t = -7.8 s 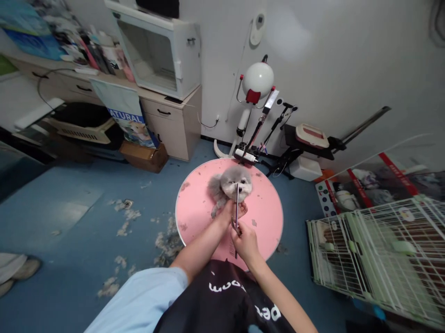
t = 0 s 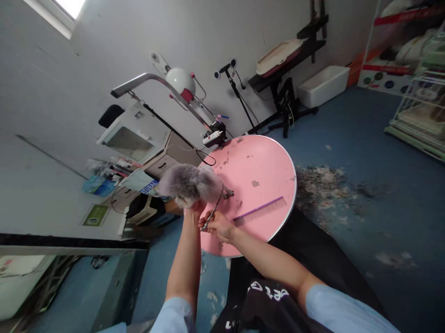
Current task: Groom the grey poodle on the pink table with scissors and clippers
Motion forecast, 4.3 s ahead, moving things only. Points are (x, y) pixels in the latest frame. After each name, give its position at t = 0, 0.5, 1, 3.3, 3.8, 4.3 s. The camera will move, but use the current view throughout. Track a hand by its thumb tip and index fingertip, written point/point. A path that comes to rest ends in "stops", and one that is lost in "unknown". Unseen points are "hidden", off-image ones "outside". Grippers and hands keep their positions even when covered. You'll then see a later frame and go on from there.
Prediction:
curved steel scissors: (213, 212) (214, 214) hidden (208, 280) (205, 277) (203, 274)
purple grooming comb: (259, 210) (259, 210) (244, 217) (182, 246) (170, 209) (177, 256)
right hand: (204, 227)/(208, 217) (205, 225)/(209, 217) (261, 213)/(257, 207) (210, 250)/(210, 249) (201, 225)/(207, 226) (214, 253)/(215, 256)

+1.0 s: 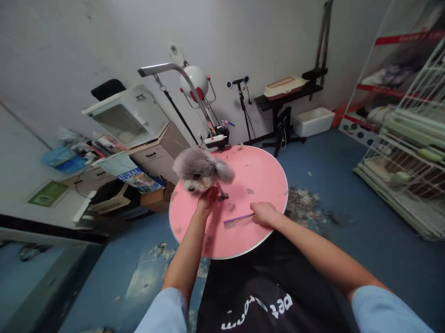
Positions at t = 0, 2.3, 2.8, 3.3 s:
curved steel scissors: hidden (206, 272) (200, 270) (194, 269)
purple grooming comb: (241, 219) (184, 236) (173, 198) (172, 247)
right hand: (255, 218)/(252, 213) (213, 242)/(211, 242) (203, 219)/(207, 221) (210, 248)/(211, 251)

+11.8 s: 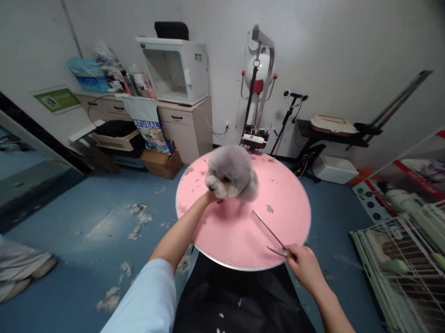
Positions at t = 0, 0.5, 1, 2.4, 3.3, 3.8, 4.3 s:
grey poodle: hidden hidden hidden (234, 166) (246, 166) (243, 172) (240, 168)
curved steel scissors: (281, 253) (283, 217) (291, 236) (219, 218) (212, 217) (207, 216) (195, 199)
purple grooming comb: (270, 230) (276, 211) (278, 226) (225, 221) (229, 220) (231, 219) (223, 195)
right hand: (288, 254)/(284, 253) (272, 220)/(271, 225) (272, 235)/(272, 240) (209, 214)/(208, 219) unknown

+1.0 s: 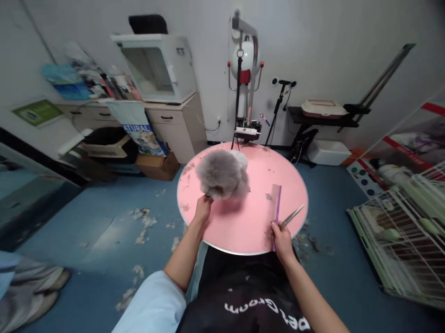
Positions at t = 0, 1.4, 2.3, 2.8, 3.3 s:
grey poodle: hidden (228, 162) (239, 161) (237, 167) (234, 164)
curved steel scissors: (288, 220) (220, 212) (213, 212) (209, 211) (195, 198)
purple grooming comb: (276, 213) (226, 214) (229, 213) (231, 212) (221, 191)
right hand: (271, 221)/(271, 226) (210, 210)/(210, 214) unknown

